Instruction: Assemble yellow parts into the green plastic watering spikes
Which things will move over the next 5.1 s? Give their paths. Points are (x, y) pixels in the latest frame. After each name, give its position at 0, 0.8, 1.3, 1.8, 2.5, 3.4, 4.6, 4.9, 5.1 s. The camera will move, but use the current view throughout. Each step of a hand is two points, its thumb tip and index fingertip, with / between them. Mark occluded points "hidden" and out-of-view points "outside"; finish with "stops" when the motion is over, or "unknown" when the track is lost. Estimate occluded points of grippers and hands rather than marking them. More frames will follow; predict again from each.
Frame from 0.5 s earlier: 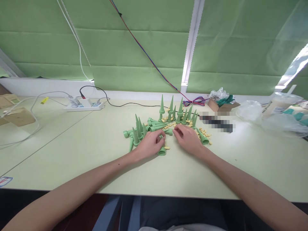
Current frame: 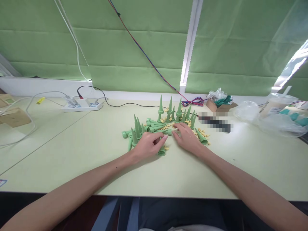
green plastic watering spike: (162, 151) (162, 152) (162, 152) (162, 152) (162, 152) (162, 151) (164, 150) (165, 147) (164, 145)
left hand: (166, 138)/(159, 146) (167, 142)/(160, 150) (168, 142)/(162, 150) (167, 142)/(162, 150) (166, 141)/(161, 148) (168, 141)/(160, 149) (166, 142)/(165, 147) (165, 139)/(166, 141) (165, 137)/(167, 138)
right hand: (175, 132)/(172, 127) (177, 130)/(171, 126) (176, 131)/(171, 130) (176, 129)/(172, 130) (169, 133)/(170, 135) (169, 134)/(167, 137) (170, 132)/(170, 135) (171, 131)/(171, 134) (170, 131)/(169, 135)

